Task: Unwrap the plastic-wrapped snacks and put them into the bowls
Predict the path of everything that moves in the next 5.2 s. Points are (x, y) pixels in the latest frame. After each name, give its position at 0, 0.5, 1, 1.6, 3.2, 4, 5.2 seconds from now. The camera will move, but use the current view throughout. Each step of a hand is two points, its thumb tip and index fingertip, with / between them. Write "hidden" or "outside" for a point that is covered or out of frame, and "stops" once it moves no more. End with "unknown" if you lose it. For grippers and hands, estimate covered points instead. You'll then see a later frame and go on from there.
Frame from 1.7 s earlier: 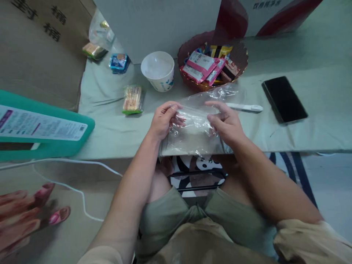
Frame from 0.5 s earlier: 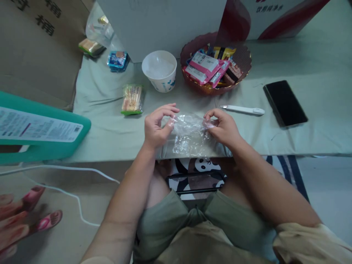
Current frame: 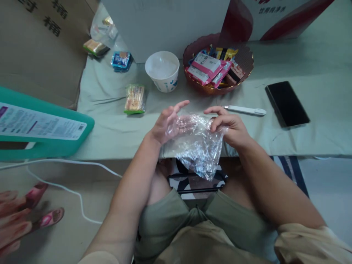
clear plastic wrap: (197, 143) (195, 125) (196, 120) (192, 117) hidden (166, 68) (166, 68)
left hand: (178, 107)/(190, 105) (182, 116)/(176, 96) (184, 118)/(185, 116) (169, 114)/(170, 106) (177, 66)/(173, 76) (195, 105)/(200, 83) (169, 77)/(171, 79)
right hand: (207, 129)/(211, 134) (206, 126)/(209, 104) (204, 123)/(210, 121) (203, 122)/(208, 114) (201, 111)/(199, 109) (196, 115)/(195, 113) (193, 114)/(189, 111)

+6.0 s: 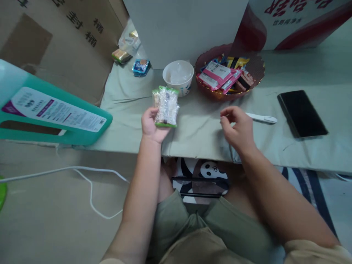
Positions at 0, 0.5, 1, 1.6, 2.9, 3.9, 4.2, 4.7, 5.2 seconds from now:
green-edged cracker packets: (166, 107) (200, 113) (197, 123) (199, 129) (189, 123) (188, 122) (191, 126) (192, 123) (209, 118)
clear plastic wrap: (166, 107) (199, 114) (197, 123) (200, 129) (187, 122) (192, 121) (185, 140) (188, 140) (194, 127)
white utility knife: (260, 118) (245, 116) (214, 126) (218, 131) (223, 122) stops
left hand: (161, 105)/(168, 101) (199, 120)/(195, 107) (192, 136)/(196, 116) (192, 137)/(198, 120) (163, 113)/(155, 111) (174, 128)/(175, 130) (187, 172)/(191, 166) (188, 128)/(186, 120) (192, 119)/(186, 122)
right hand: (222, 120)/(220, 117) (243, 120)/(240, 117) (214, 129)/(210, 127) (221, 132)/(218, 132) (210, 120)/(209, 120) (213, 130)/(210, 128) (207, 141)/(201, 137) (205, 132)/(204, 127) (202, 121)/(204, 115)

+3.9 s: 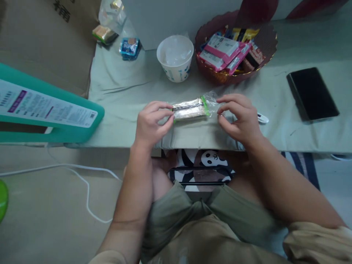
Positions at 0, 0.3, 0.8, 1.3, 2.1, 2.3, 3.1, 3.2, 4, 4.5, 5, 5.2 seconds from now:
green-edged cracker packets: (190, 109) (193, 114) (194, 111) (212, 104) (274, 83) (268, 75) (238, 32) stops
clear plastic wrap: (194, 109) (187, 130) (190, 130) (197, 115) (189, 114) (190, 112) (175, 128) (185, 127) (196, 118) (190, 112) (190, 115) (194, 118)
left hand: (174, 117)/(175, 120) (192, 164)/(195, 157) (189, 117)/(186, 107) (194, 105)/(188, 110) (160, 92)/(160, 96) (160, 90)/(160, 94) (142, 97)/(143, 93) (149, 104)/(154, 102) (165, 113)/(167, 118) (167, 119)/(162, 106) (158, 108)/(152, 97) (162, 112)/(161, 95)
right hand: (218, 117)/(214, 116) (212, 129)/(204, 125) (208, 120)/(205, 115) (206, 107)/(207, 101) (253, 95)/(267, 82) unknown

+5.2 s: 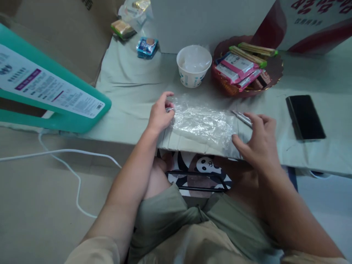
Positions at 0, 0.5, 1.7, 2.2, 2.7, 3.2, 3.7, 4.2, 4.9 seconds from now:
clear plastic wrap: (202, 123) (193, 137) (208, 127) (211, 118) (207, 124) (209, 102) (178, 94) (195, 46) (194, 55)
left hand: (172, 113)/(175, 96) (176, 120)/(177, 83) (199, 119)/(197, 105) (204, 118)/(201, 117) (196, 111)/(194, 112) (199, 102)/(196, 95) (181, 93)/(175, 91) (190, 52)/(195, 49) (200, 74)/(201, 68)
right hand: (234, 135)/(242, 112) (190, 132)/(194, 129) (227, 114)/(236, 95) (219, 112)/(221, 115) (239, 106)/(220, 121) (216, 109)/(220, 111) (221, 99)/(217, 103) (215, 106)/(213, 111) (215, 110)/(214, 115)

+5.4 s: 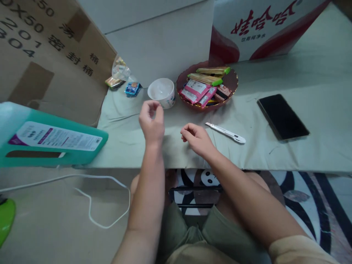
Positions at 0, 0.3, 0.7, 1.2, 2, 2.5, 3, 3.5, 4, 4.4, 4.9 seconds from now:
white utility knife: (226, 133) (226, 133) (226, 133) (226, 133) (226, 133) (219, 129) (197, 128) (205, 135) (214, 128) (215, 132) (215, 132)
blue snack packets: (133, 89) (133, 89) (133, 89) (132, 92) (187, 133) (184, 130) (182, 127) (182, 128) (179, 127) (183, 129) (180, 133)
clear plastic wrap: (133, 89) (133, 89) (133, 89) (151, 103) (192, 133) (189, 130) (186, 127) (188, 126) (183, 125) (170, 123) (170, 129)
left hand: (158, 105)/(159, 105) (150, 114)/(149, 112) (125, 119)/(122, 119) (121, 119)/(119, 121) (172, 123)/(175, 125) unknown
right hand: (181, 131)/(181, 136) (177, 138)/(178, 141) (132, 125)/(128, 123) (127, 106)/(126, 104) (192, 138)/(194, 134) (219, 133)/(219, 124) (197, 133)/(198, 130) (210, 139)/(207, 136) (213, 133)/(210, 124) (193, 138)/(188, 124) (188, 129)/(184, 127)

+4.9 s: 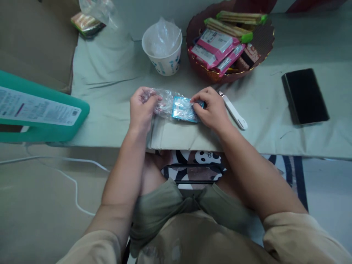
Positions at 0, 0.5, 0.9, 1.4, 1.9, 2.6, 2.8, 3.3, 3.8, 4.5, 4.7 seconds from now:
blue snack packets: (186, 109) (185, 111) (184, 111) (187, 116) (189, 118) (197, 116) (205, 113) (300, 4) (262, 22) (261, 30) (261, 30)
clear plastic wrap: (169, 104) (183, 110) (186, 111) (197, 122) (203, 122) (179, 135) (184, 128) (181, 127) (185, 128) (174, 131) (181, 123)
left hand: (162, 92)/(153, 95) (140, 95)/(132, 90) (168, 114)/(168, 115) (176, 139)/(176, 136) (179, 132)/(171, 114) (171, 102)/(165, 105) (165, 101)/(159, 103) (165, 98)/(160, 100) (164, 97)/(160, 99) (161, 101)/(154, 105) (147, 93)/(156, 96)
right hand: (195, 104)/(189, 102) (235, 107)/(228, 106) (206, 113)/(205, 113) (209, 135)/(200, 137) (213, 120)/(214, 91) (193, 123)/(186, 109) (201, 116)/(195, 110) (290, 10)/(291, 21) (245, 36)/(271, 23) (199, 116)/(198, 112) (216, 97)/(216, 101)

